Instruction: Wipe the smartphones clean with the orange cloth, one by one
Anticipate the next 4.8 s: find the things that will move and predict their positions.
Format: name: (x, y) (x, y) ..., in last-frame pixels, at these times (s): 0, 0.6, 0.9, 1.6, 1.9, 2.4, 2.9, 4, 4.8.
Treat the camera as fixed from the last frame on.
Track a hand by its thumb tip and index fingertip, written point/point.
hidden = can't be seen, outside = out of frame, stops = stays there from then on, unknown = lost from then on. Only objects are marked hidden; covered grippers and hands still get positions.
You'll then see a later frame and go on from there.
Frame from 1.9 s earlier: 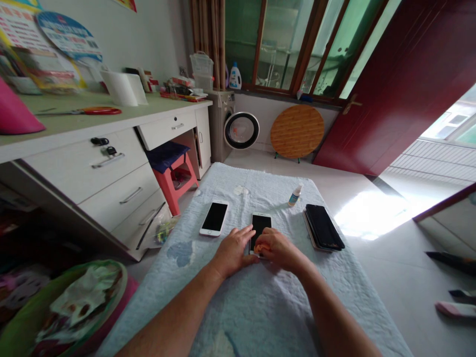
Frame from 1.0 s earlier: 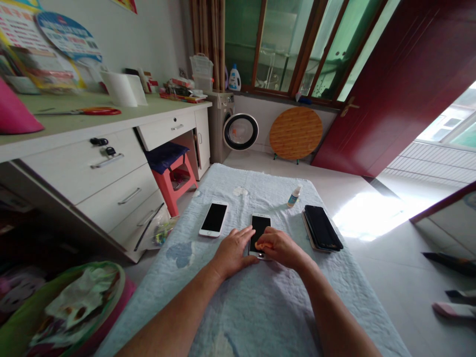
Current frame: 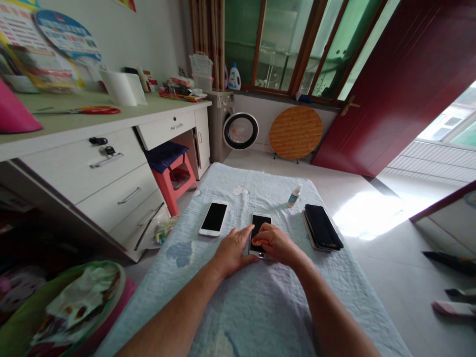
orange cloth: (257, 242) (269, 234) (271, 219) (274, 250) (265, 250) (255, 250) (267, 250) (274, 228) (277, 242)
right hand: (261, 242)/(252, 246) (272, 234)/(266, 234) (273, 219)/(269, 217) (276, 255)/(269, 257) (263, 255)/(259, 256) (255, 253)/(250, 257) (267, 254)/(261, 255) (274, 227)/(273, 228) (276, 241)/(276, 248)

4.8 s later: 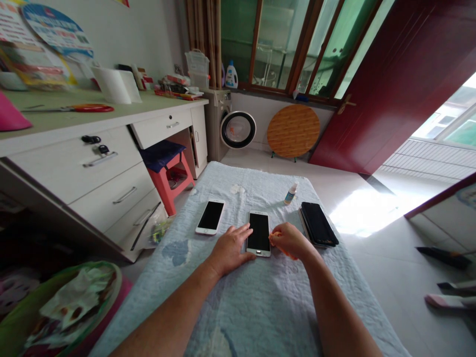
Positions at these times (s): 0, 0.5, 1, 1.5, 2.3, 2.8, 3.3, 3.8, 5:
orange cloth: (274, 239) (278, 259) (274, 238) (272, 218) (259, 207) (259, 208) (258, 206) (247, 217) (259, 234)
right hand: (273, 239)/(273, 245) (276, 260)/(279, 265) (271, 234)/(271, 242) (269, 210)/(268, 216) (262, 209)/(257, 212) (259, 209)/(257, 212) (261, 206)/(255, 208) (250, 217)/(248, 222) (262, 233)/(254, 237)

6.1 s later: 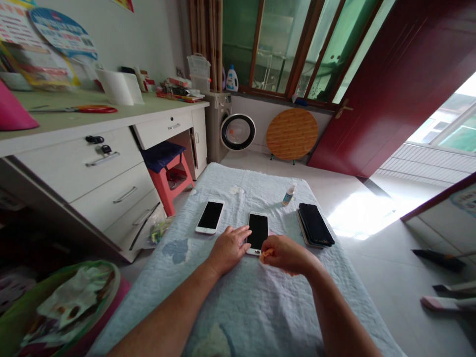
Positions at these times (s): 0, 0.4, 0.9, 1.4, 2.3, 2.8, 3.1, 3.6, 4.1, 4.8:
orange cloth: (266, 255) (259, 255) (254, 256) (263, 255) (266, 255) (278, 246) (279, 255) (277, 254) (264, 244) (259, 213)
left hand: (249, 245)/(253, 232) (250, 245)/(253, 232) (249, 244)/(254, 233) (250, 245)/(253, 232) (250, 245)/(254, 233) (249, 245)/(253, 232) (249, 244)/(252, 234) (255, 259)/(254, 235) (257, 255)/(253, 236) (257, 253)/(254, 236)
right hand: (267, 258)/(263, 259) (259, 255)/(258, 258) (253, 253)/(253, 255) (267, 256)/(265, 258) (266, 254)/(266, 257) (276, 246)/(277, 250) (273, 238)/(273, 244) (272, 237)/(272, 241) (262, 241)/(260, 246) (258, 212)/(256, 214)

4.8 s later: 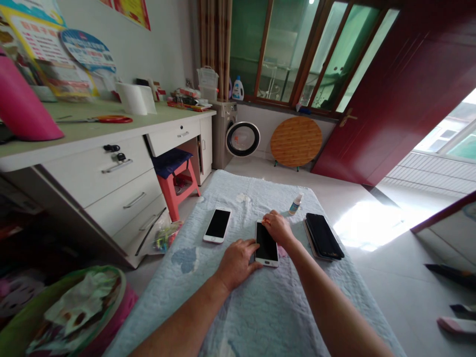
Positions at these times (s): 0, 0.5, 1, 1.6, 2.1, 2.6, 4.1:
white and rose-gold smartphone: (267, 243) (266, 243) (268, 242) (267, 241) (268, 238) (256, 232) (263, 247)
orange cloth: (266, 222) (271, 258) (288, 254) (287, 257) (288, 255) (272, 261) (265, 245)
left hand: (265, 265)/(262, 247) (264, 266)/(260, 246) (261, 263)/(262, 247) (263, 263)/(262, 246) (270, 268)/(267, 243) (260, 249)/(255, 229) (266, 271)/(260, 237)
right hand: (264, 221)/(263, 223) (269, 259)/(265, 263) (284, 240)/(283, 245) (281, 242)/(281, 245) (284, 241)/(282, 242) (268, 251)/(266, 249) (267, 245)/(263, 251)

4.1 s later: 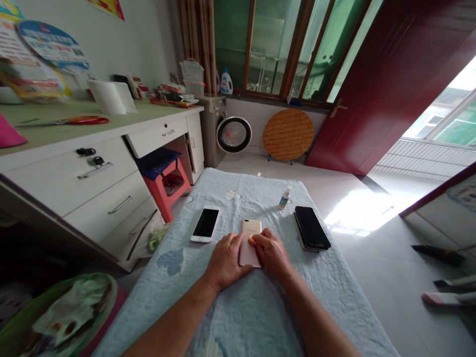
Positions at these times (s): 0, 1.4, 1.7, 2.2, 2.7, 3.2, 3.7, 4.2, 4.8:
orange cloth: (253, 241) hidden (256, 241) (258, 252) (246, 258) (265, 260) (264, 263) (264, 266) (261, 233)
left hand: (254, 267)/(248, 234) (251, 262)/(249, 232) (254, 268)/(250, 241) (250, 266)/(250, 243) (254, 263)/(251, 246) (246, 265)/(252, 243) stops
right hand: (255, 241)/(251, 247) (245, 256)/(241, 262) (258, 240)/(253, 244) (263, 253)/(257, 256) (246, 260)/(241, 262) (269, 260)/(264, 264) (243, 263)/(239, 267) (268, 268)/(260, 271) (262, 231)/(259, 233)

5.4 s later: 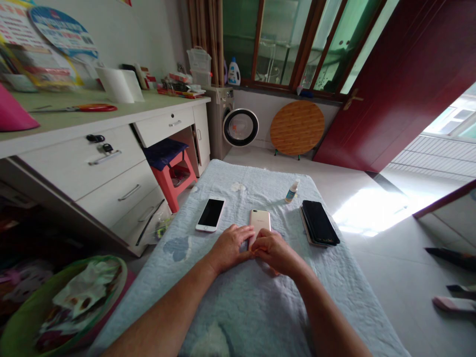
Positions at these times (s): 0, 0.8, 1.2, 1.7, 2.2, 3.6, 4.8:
orange cloth: (257, 252) (265, 230) (267, 216) (257, 232) (259, 214) (271, 212) (266, 211)
right hand: (256, 251)/(251, 255) (265, 230)/(262, 231) (268, 212)/(265, 214) (255, 227)/(250, 229) (259, 208)/(256, 210) (271, 209)/(266, 211) (263, 207)/(261, 210)

